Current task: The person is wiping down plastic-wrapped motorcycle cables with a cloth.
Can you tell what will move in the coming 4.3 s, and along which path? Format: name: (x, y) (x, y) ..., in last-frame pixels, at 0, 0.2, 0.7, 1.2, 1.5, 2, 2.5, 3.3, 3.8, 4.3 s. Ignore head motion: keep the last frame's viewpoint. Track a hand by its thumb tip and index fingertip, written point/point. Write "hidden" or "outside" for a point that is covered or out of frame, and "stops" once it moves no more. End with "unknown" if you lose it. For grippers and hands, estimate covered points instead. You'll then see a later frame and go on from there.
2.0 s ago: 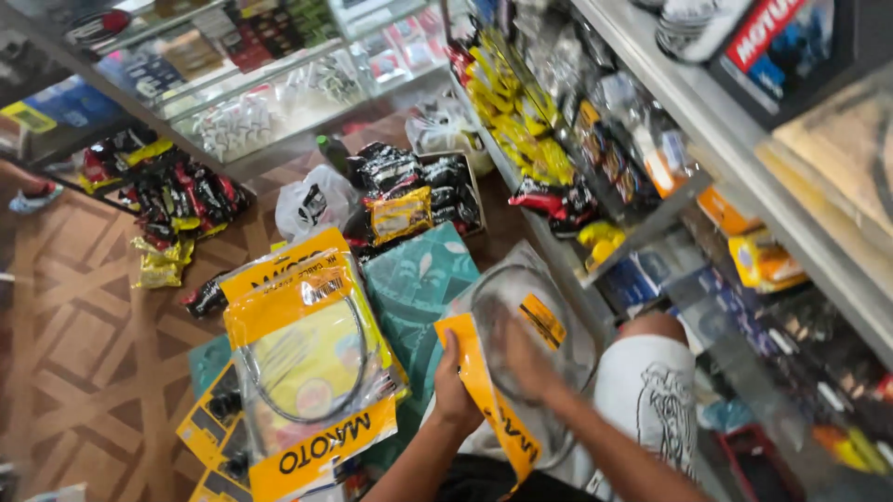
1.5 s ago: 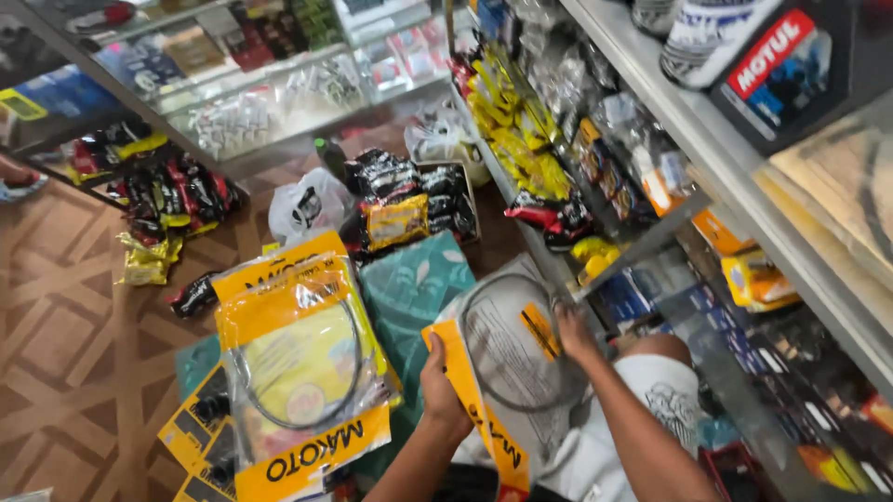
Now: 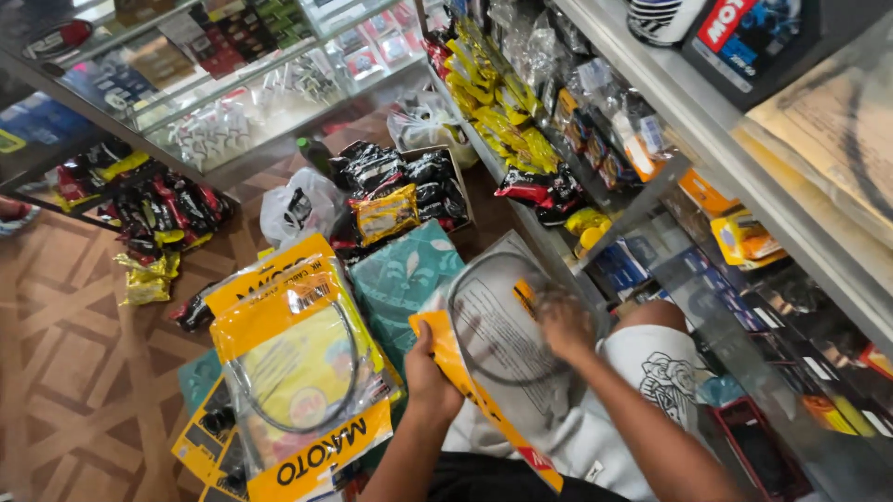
grey wiping cloth: (544, 294) (528, 311) (486, 353) (490, 376) (525, 348) (529, 370) (537, 326) (526, 325) (511, 289) (499, 338)
clear Makoto cable bag with orange sticker: (495, 342) (482, 359) (498, 341) (501, 346) (487, 354) (488, 352) (479, 349) (411, 378) (462, 401) (454, 387)
left hand: (421, 324)/(454, 306) (405, 335)/(433, 311) (466, 416)/(451, 355) (477, 421)/(492, 389) (453, 420)/(469, 377) (456, 419)/(480, 376) (439, 409)/(454, 372) (289, 405)/(308, 387) (407, 404)/(408, 371) (397, 396)/(403, 365)
right hand: (541, 322)/(548, 303) (532, 332)/(537, 310) (506, 379)/(493, 351) (516, 404)/(512, 374) (543, 367)/(540, 341) (537, 396)/(527, 356) (550, 350)/(550, 331) (528, 349)/(533, 329) (509, 286)/(512, 272) (516, 356)/(516, 331)

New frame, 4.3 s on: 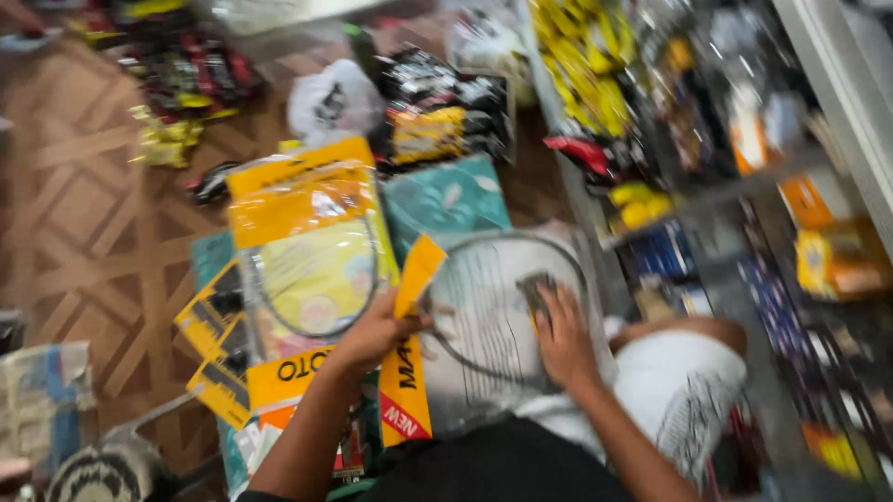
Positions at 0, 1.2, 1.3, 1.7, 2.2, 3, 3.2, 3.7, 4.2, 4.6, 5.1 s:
grey wiping cloth: (534, 291) (585, 284) (605, 286) (726, 300) (564, 296) (527, 314) (502, 286) (535, 307) (512, 257) (581, 236) (557, 215)
clear Makoto cable bag with orange sticker: (488, 328) (481, 273) (500, 240) (513, 353) (503, 311) (554, 313) (549, 372) (557, 313) (541, 317) (521, 315) (513, 314)
left hand: (430, 321)/(441, 292) (419, 275)/(423, 251) (415, 290)/(435, 270) (478, 396)/(499, 392) (415, 268)/(421, 236) (536, 358)/(563, 319) (552, 388)/(562, 379) (540, 374)/(554, 315) (481, 334)/(480, 236) (448, 323)/(447, 242) (438, 323)/(436, 250)
right hand: (547, 314)/(554, 289) (587, 296)/(586, 287) (610, 291)/(598, 284) (732, 306)/(706, 282) (560, 322)/(569, 296) (550, 355)/(545, 292) (535, 313)/(515, 264) (547, 346)/(532, 312) (518, 293)/(519, 269) (580, 249)/(581, 242) (553, 229)/(548, 217)

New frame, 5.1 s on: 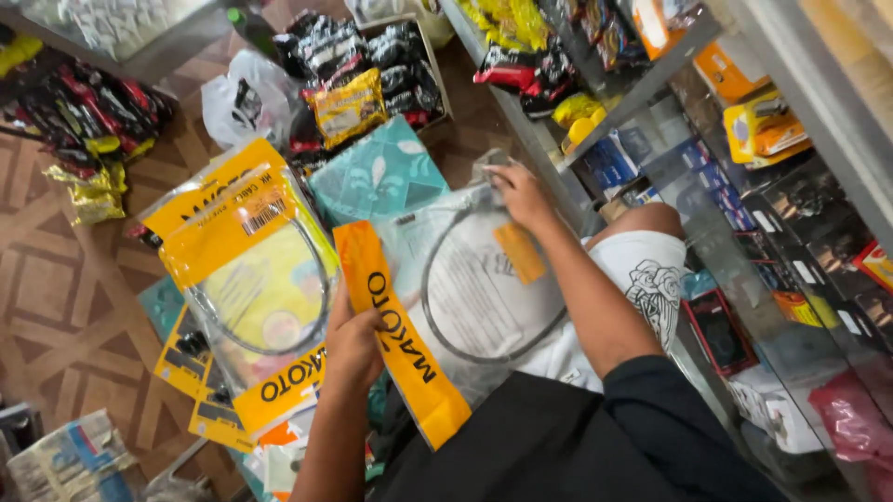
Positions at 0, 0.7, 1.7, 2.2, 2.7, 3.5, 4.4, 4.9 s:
grey wiping cloth: (491, 169) (423, 243) (485, 237) (479, 315) (570, 223) outside hidden hidden
clear Makoto cable bag with orange sticker: (460, 293) (472, 308) (476, 293) (461, 290) (447, 269) (791, 55) outside outside
Makoto cable bag with two orange bands and round sticker: (255, 296) (255, 296) (255, 296) (255, 296) (255, 296) (255, 296) (255, 296) (273, 306)
left hand: (385, 327)/(363, 252) (404, 317)/(417, 275) (381, 289)/(395, 259) (385, 276)/(409, 248) (346, 275)/(358, 264) (579, 188)/(546, 112) (513, 187)/(529, 160) (240, 318)/(206, 345)
right hand: (491, 185)/(484, 173) (449, 278)/(439, 264) (477, 285)/(483, 245) (491, 364)/(480, 311) (528, 251)/(563, 224) outside unknown

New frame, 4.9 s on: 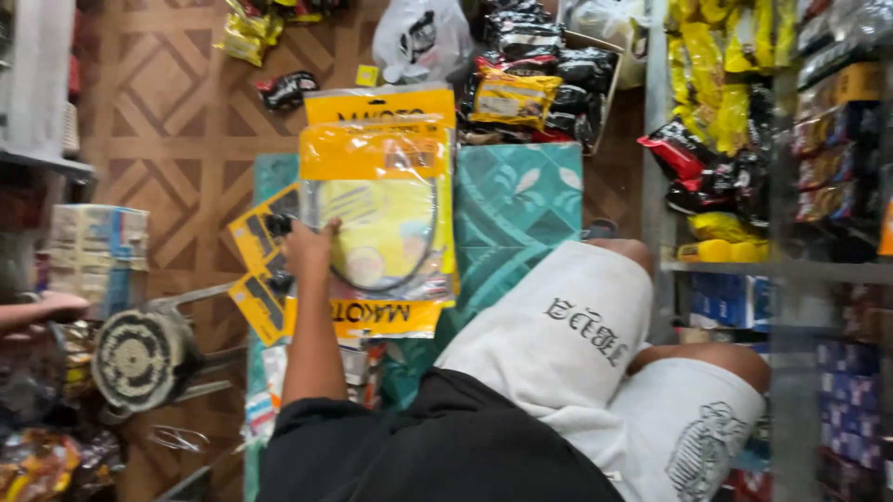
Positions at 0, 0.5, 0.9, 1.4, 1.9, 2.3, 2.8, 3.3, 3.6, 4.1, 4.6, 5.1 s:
grey wiping cloth: hidden (887, 430) (627, 348) (562, 327) (610, 326) (592, 262) (604, 263) (571, 215) (596, 259) (630, 232) (672, 260) (672, 272)
Makoto cable bag with two orange bands and round sticker: (374, 230) (373, 228) (579, 296) (693, 426) (754, 403) (608, 375) (605, 372) (614, 377) (615, 376) (620, 380) (612, 381) (608, 385)
left hand: (339, 222)/(299, 226) (330, 218)/(316, 208) (478, 250)/(479, 205) (598, 364)/(600, 334) (600, 361)/(632, 321) (553, 217)/(610, 218) (588, 281)/(614, 218) (555, 248)/(563, 181) (589, 299)/(614, 270) (631, 245)/(628, 224) (664, 273)/(669, 246) (680, 286)/(677, 269)

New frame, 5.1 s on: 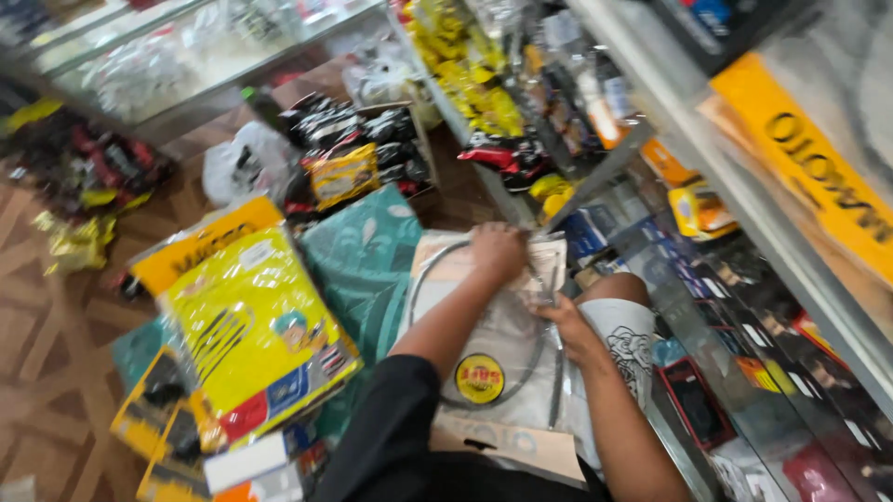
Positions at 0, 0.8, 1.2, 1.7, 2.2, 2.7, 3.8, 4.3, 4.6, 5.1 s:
grey wiping cloth: (513, 240) (576, 270) (456, 226) (461, 382) (472, 261) (470, 306) (497, 288) (536, 356) (501, 230) (571, 389)
left hand: (523, 246)/(517, 236) (566, 289)/(581, 268) (457, 235)/(456, 236) (441, 418)/(464, 382) (459, 290)/(469, 261) (463, 348)/(482, 312) (510, 331)/(521, 299) (534, 392)/(564, 379) (511, 256)/(514, 231) (558, 414)/(586, 418)
right hand: (536, 307)/(530, 291) (536, 317)/(536, 285) (539, 309)/(536, 282) (536, 303)/(531, 291) (537, 307)/(533, 269) (545, 296)/(541, 288) (555, 283)/(545, 285) (549, 286)/(542, 286) (550, 281)/(545, 276) (558, 278)/(541, 285)

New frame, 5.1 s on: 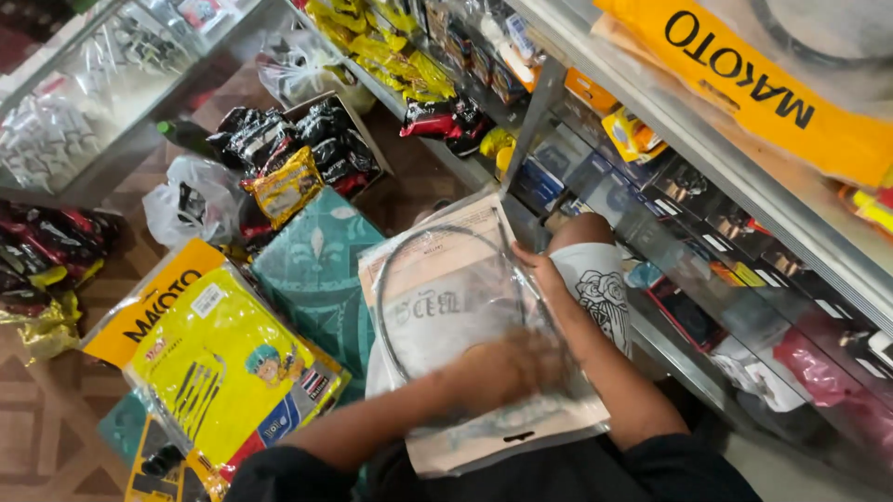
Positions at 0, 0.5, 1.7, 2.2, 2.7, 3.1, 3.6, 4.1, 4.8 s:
grey wiping cloth: (547, 356) (494, 251) (546, 409) (404, 432) (432, 332) (381, 357) (445, 289) (456, 234) (525, 223)
Makoto cable bag with two orange bands and round sticker: (472, 328) (469, 340) (478, 330) (477, 326) (554, 295) (462, 336) (488, 351) (488, 349) (499, 339)
left hand: (541, 384)/(568, 380) (504, 283)/(506, 252) (544, 445)/(566, 417) (384, 436)/(396, 426) (456, 329)/(458, 313) (405, 356)/(407, 351) (437, 311)/(430, 274) (462, 252)/(449, 229) (541, 247)/(533, 215)
right hand: (515, 244)/(501, 256) (532, 237)/(505, 261) (513, 267)/(503, 254) (527, 273)/(516, 251) (526, 237)/(500, 241) (518, 227)/(498, 232) (519, 271)/(514, 244) (530, 270)/(516, 247) (552, 260)/(545, 246)

